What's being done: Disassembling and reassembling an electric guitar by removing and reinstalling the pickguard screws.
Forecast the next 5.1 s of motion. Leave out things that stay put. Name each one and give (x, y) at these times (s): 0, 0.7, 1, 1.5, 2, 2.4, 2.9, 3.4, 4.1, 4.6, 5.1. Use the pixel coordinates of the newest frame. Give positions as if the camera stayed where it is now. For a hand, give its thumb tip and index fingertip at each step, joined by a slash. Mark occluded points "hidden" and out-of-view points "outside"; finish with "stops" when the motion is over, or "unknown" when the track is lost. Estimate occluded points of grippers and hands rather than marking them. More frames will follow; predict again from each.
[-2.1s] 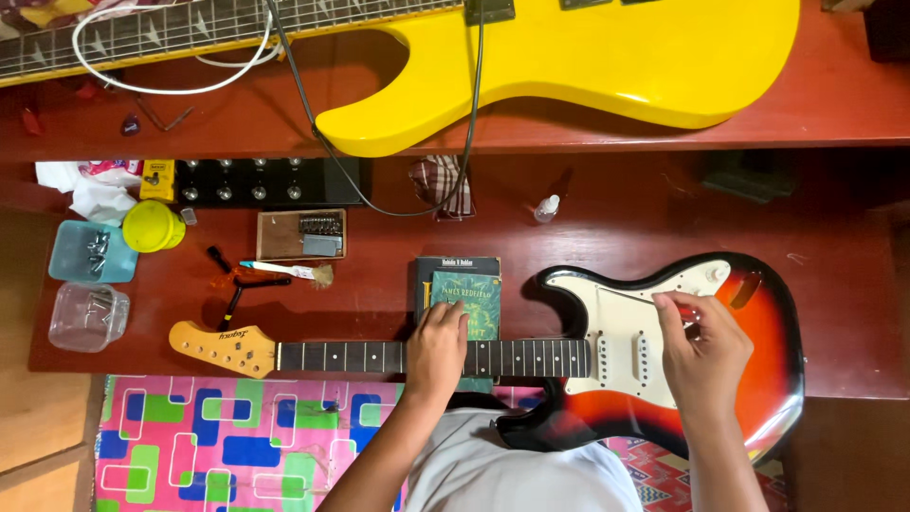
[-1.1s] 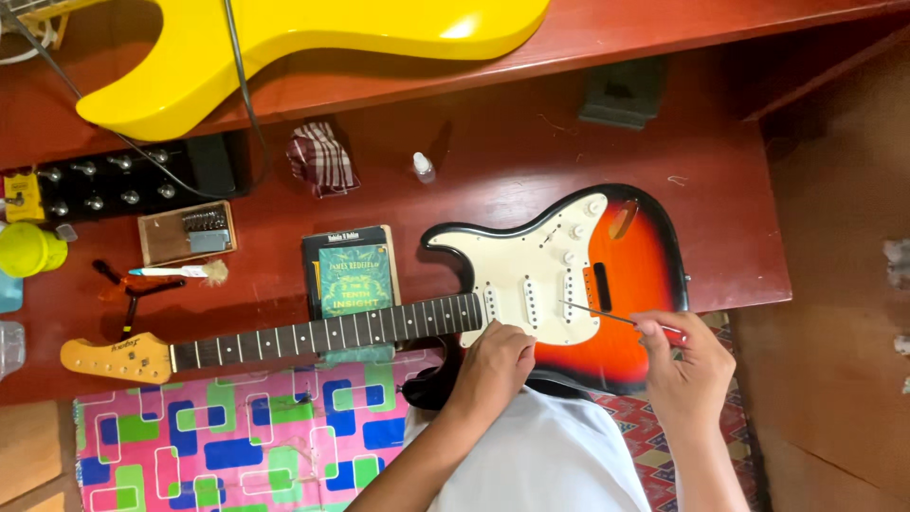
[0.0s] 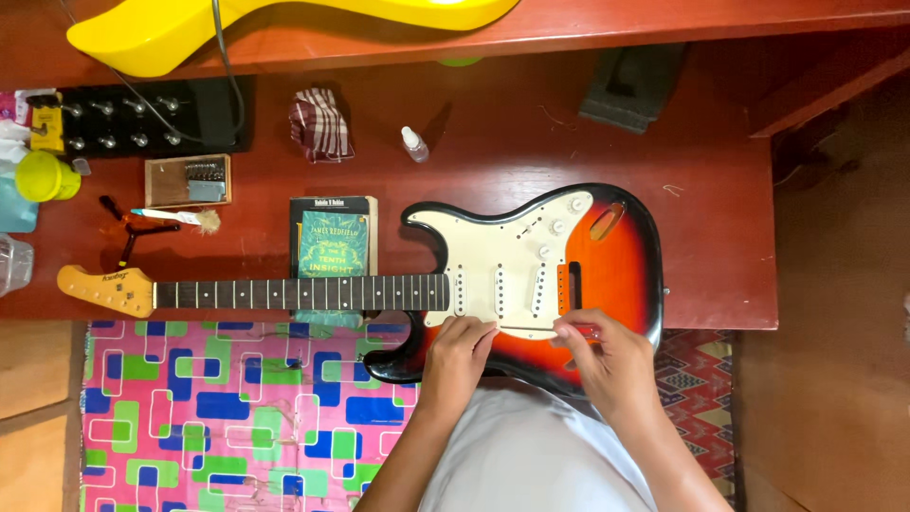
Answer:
red-handled screwdriver: (566, 331) (547, 343) (529, 341) (509, 342) (510, 336) (510, 330) (503, 329) (497, 327) (517, 332) (572, 363) (603, 325)
left hand: (495, 333)/(496, 329) (493, 330)/(493, 325) (492, 331)/(493, 324) (534, 343)/(532, 335) (508, 330)/(515, 314) (514, 336)/(517, 315) (502, 333)/(511, 319) (508, 340)/(511, 324) (321, 261)/(328, 240) (312, 249)/(320, 233) (318, 248)/(324, 237)
right hand: (560, 329)/(560, 326) (542, 341)/(547, 338) (516, 344)/(529, 339) (526, 331)/(528, 334) (544, 331)/(529, 334) (504, 342)/(517, 329) (522, 351)/(526, 348) (514, 336)/(527, 326) (504, 344)/(530, 331) (578, 354)/(594, 385) (618, 314)/(618, 321)

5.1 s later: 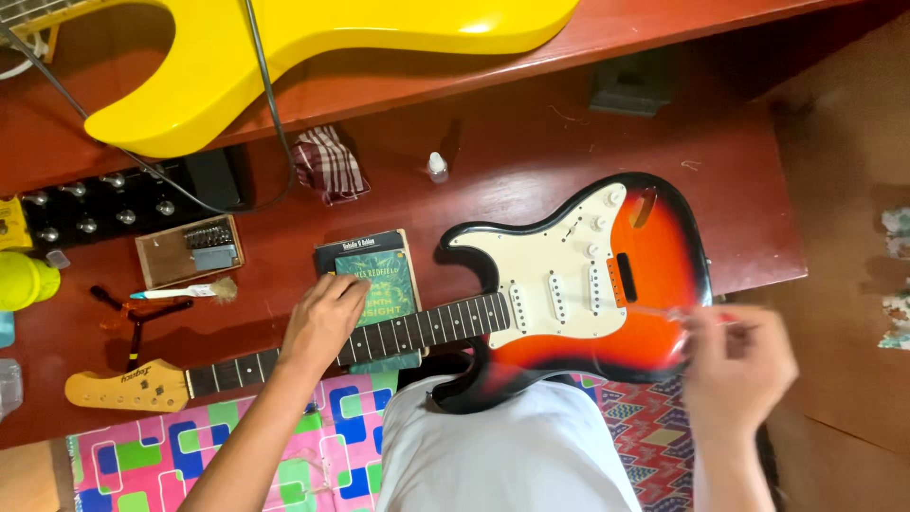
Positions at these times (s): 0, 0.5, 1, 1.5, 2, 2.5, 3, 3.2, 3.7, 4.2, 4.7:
red-handled screwdriver: (690, 317) (721, 317) (744, 268) (700, 268) (685, 281) (707, 270) (727, 235) (725, 226) (708, 202) (663, 195) (652, 195)
small pickguard screw: hidden hidden (572, 230) (507, 288) (504, 287) (584, 212) hidden hidden hidden (576, 205) (577, 203)
left hand: (362, 297)/(366, 284) (437, 275)/(440, 267) (567, 237)/(570, 230) (503, 295)/(504, 287) (500, 293)/(502, 288) (583, 220)/(584, 212) (583, 216)/(582, 209) (583, 218)/(583, 208) (580, 213)/(584, 206) (570, 214)/(576, 207) (571, 212)/(576, 203)
right hand: (703, 304)/(705, 310) (766, 309)/(758, 314) (773, 259)/(771, 256) (714, 261)/(714, 256) (698, 275)/(698, 271) (726, 265)/(729, 263) (745, 230)/(740, 228) (740, 220)/(739, 217) (727, 192)/(727, 192) (666, 193)/(676, 189) (653, 191)/(665, 192)

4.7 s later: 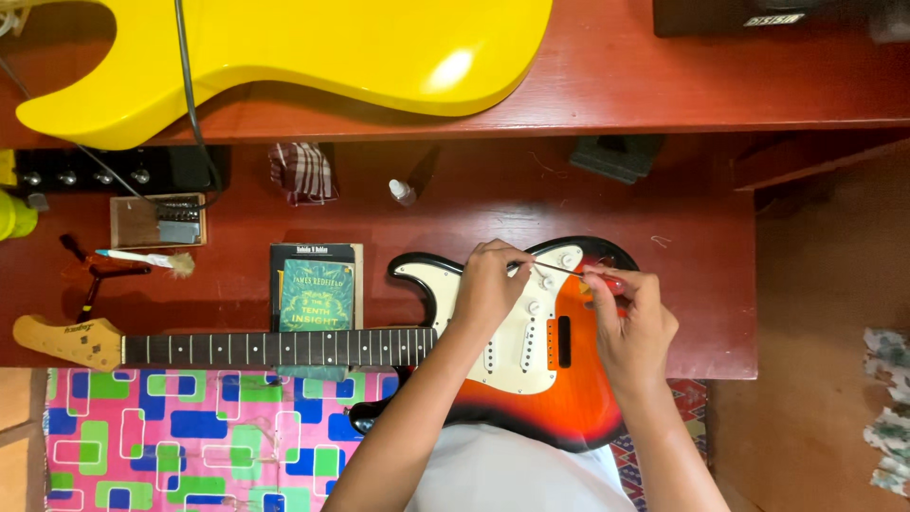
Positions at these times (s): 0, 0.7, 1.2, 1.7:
left hand: (526, 269)/(534, 262) (527, 268)/(533, 260) (541, 265)/(552, 245) (585, 277)/(587, 263)
right hand: (592, 276)/(606, 279) (584, 277)/(603, 287) (565, 268)/(596, 291) (579, 285)/(601, 259)

